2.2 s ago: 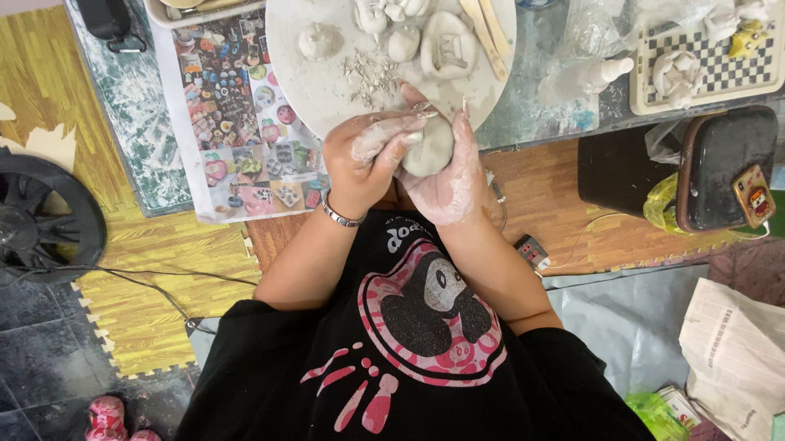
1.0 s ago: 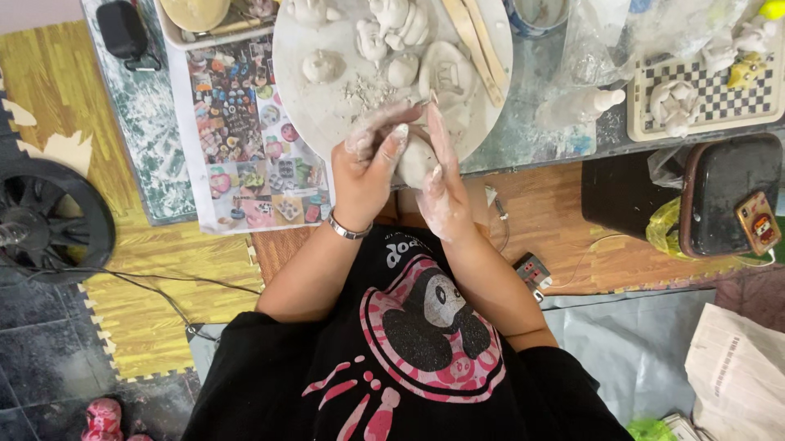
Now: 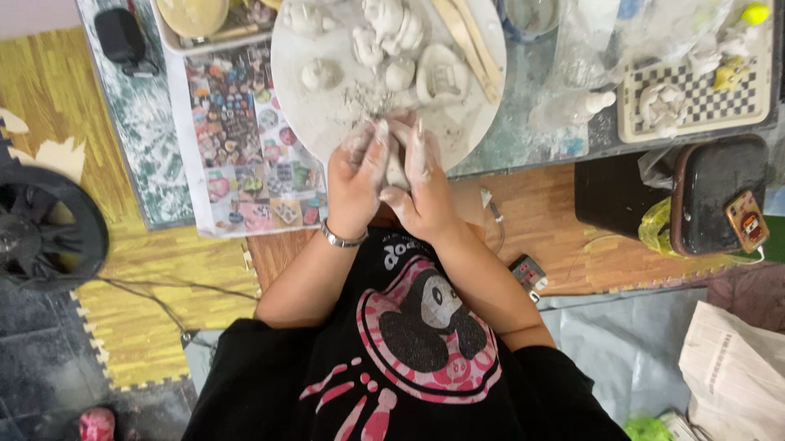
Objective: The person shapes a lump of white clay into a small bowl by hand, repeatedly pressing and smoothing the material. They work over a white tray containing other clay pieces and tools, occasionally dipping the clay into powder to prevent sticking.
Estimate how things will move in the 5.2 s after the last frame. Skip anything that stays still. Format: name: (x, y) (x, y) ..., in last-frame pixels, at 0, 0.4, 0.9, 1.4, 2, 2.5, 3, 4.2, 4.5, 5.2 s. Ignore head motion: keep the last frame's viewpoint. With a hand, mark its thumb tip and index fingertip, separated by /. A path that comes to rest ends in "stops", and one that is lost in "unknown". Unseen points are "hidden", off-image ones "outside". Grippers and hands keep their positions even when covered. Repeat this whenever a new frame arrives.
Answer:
lump of white clay: (394, 165) (399, 154) (402, 159) (407, 153) (403, 157) (419, 179) (417, 188) (416, 183) (426, 171) (421, 194)
left hand: (386, 142)/(399, 128) (407, 156)/(411, 130) (353, 126)/(410, 121) (394, 145)/(408, 150) (411, 168)/(408, 148) (416, 174)/(409, 140) (412, 176)/(396, 127) (407, 217)/(398, 139) (402, 196)/(402, 138) (403, 185)/(419, 172)
right hand: (383, 196)/(420, 118) (395, 194)/(451, 111) (371, 195)/(423, 113) (379, 191)/(427, 109) (397, 197)/(419, 119) (398, 220)/(414, 130) (395, 238)/(414, 131) (442, 200)/(425, 138) (403, 234)/(449, 117) (391, 213)/(422, 148)

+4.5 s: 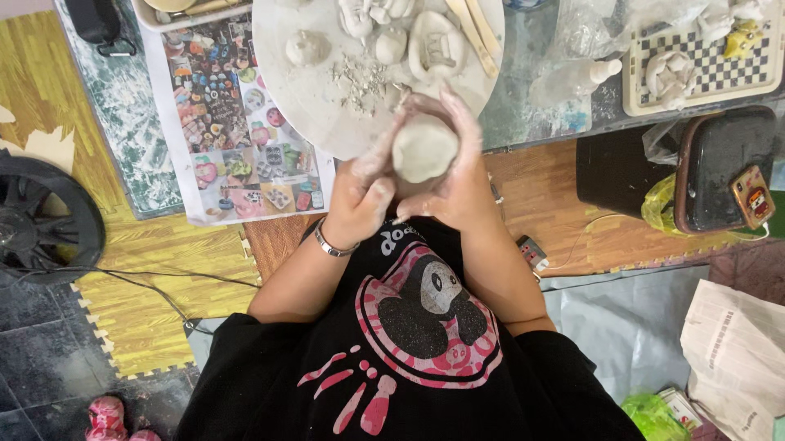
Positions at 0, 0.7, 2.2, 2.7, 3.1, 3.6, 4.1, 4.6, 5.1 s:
lump of white clay: (424, 148) (420, 174) (411, 168) (394, 161) (417, 159) (435, 167) (434, 180) (420, 170) (416, 182)
left hand: (399, 176)/(398, 113) (400, 164)/(418, 150) (410, 166)/(397, 113) (390, 143)/(395, 138) (397, 158)/(407, 126) (407, 174)/(390, 113) (427, 209)/(413, 125) (403, 172)/(362, 101) (394, 173)/(354, 107)
right hand: (401, 217)/(448, 88) (388, 195)/(419, 123) (391, 201)/(420, 130) (395, 213)/(414, 112) (435, 168)/(427, 104) (442, 185)/(430, 141) (449, 198)/(430, 145) (446, 183)/(434, 114) (417, 181)/(399, 140)

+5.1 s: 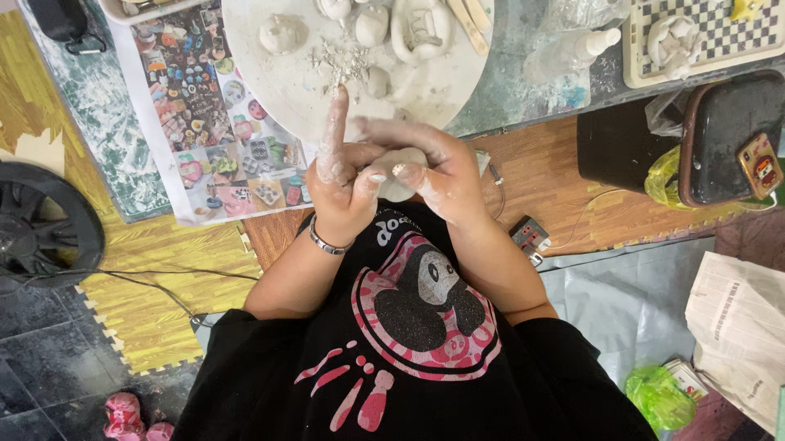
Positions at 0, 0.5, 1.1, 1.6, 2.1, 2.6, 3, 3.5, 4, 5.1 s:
lump of white clay: (399, 173) (437, 133) (432, 142) (398, 143) (367, 133) (369, 144) (347, 141) (397, 146) (407, 150) (423, 160)
left hand: (376, 164)/(329, 97) (339, 129)/(315, 81) (393, 150)/(406, 134) (403, 139)/(394, 115) (367, 125)/(366, 106) (358, 128)/(361, 118) (336, 126)/(340, 117) (371, 143)/(351, 93) (391, 153)/(391, 115) (431, 178)/(422, 135)
right hand: (399, 172)/(380, 130) (467, 116)/(439, 104) (470, 128)/(438, 109) (454, 136)/(403, 94) (459, 111)/(498, 48) (458, 122)/(479, 77) (448, 129)/(464, 89) (399, 148)/(395, 97) (406, 162)/(409, 113) (444, 139)/(414, 85)

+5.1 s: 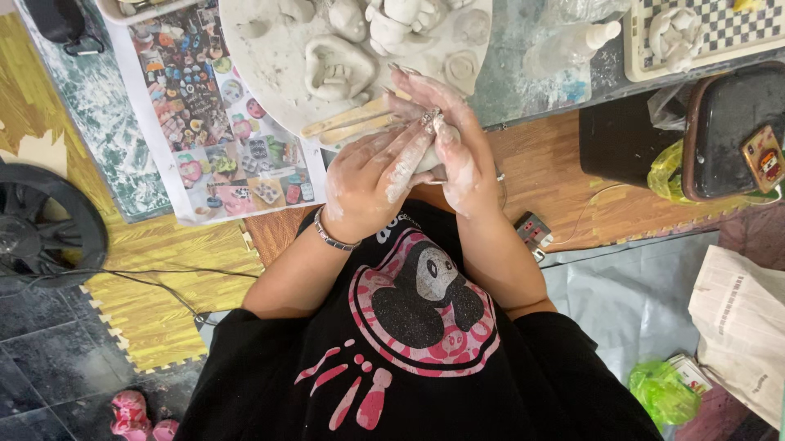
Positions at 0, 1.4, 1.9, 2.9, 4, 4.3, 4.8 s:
lump of white clay: (424, 153) (455, 145) (459, 133) (458, 138) (450, 137) (464, 124) (369, 126)
round white turntable tray: (356, 21) (359, 24) (346, 19) (343, 23) (340, 12) stops
left hand: (432, 172)/(424, 128) (263, 96)/(248, 79) (286, 94)/(257, 70) (326, 79)/(308, 55) (379, 91)/(396, 64) (381, 83)/(392, 51) (296, 98)/(361, 39)
right hand: (446, 131)/(416, 77) (472, 113)/(496, 60) (486, 102)/(503, 54) (476, 107)/(489, 70) (478, 108)/(465, 91) (519, 93)/(479, 87) (371, 126)/(371, 94)

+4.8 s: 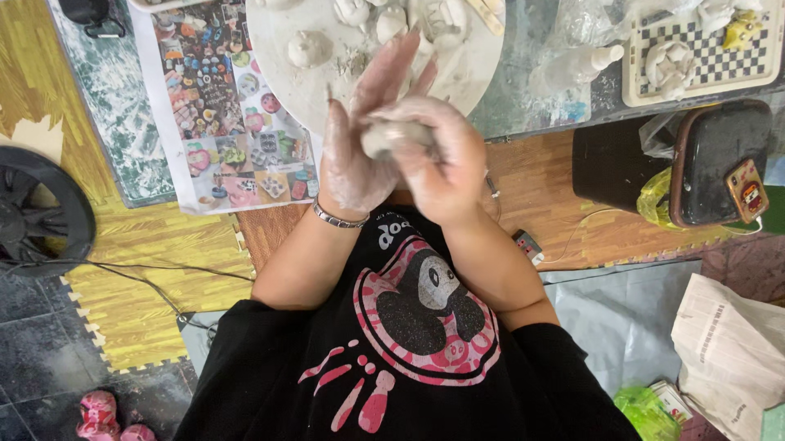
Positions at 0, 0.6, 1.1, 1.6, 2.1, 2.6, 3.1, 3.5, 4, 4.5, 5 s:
lump of white clay: (397, 138) (407, 155) (409, 164) (412, 173) (387, 148) (430, 146) (426, 166) (425, 181) (420, 179) (416, 166) (425, 159)
left hand: (332, 109)/(393, 60) (347, 110)/(426, 115) (404, 150)/(412, 138) (411, 156)/(412, 144) (386, 141)/(382, 126) (421, 172)/(376, 98) (429, 183)/(413, 146) (430, 202)/(418, 165) (428, 181)/(422, 164) (412, 159)/(407, 150) (433, 169)/(424, 153)
right hand: (400, 139)/(400, 109) (389, 197)/(394, 108) (380, 192)/(402, 110) (384, 190)/(399, 125) (451, 165)/(423, 89) (437, 163)/(429, 129) (456, 172)/(407, 141) (445, 190)/(402, 158) (475, 180)/(424, 102) (437, 167)/(403, 130) (454, 165)/(412, 132)

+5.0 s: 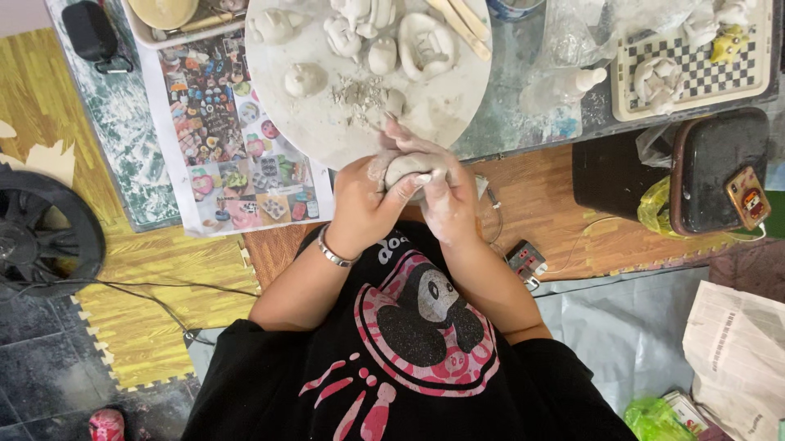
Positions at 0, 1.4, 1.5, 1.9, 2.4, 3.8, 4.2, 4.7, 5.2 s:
lump of white clay: (413, 169) (396, 171) (394, 172) (382, 174) (385, 181) (392, 161) (387, 166) (384, 157) (382, 175)
left hand: (422, 178)/(413, 162) (391, 165)/(400, 156) (392, 166)/(400, 156) (374, 151)/(376, 157) (372, 151)/(383, 163) (395, 166)/(390, 146) (392, 169)/(392, 154) (366, 143)/(383, 131) (371, 154)/(378, 151)
right hand: (441, 174)/(401, 142) (430, 180)/(405, 122) (435, 168)/(415, 112) (370, 224)/(372, 136) (365, 216)/(371, 145) (384, 186)/(394, 133) (382, 201)/(378, 134) (351, 192)/(391, 124) (365, 194)/(367, 139)

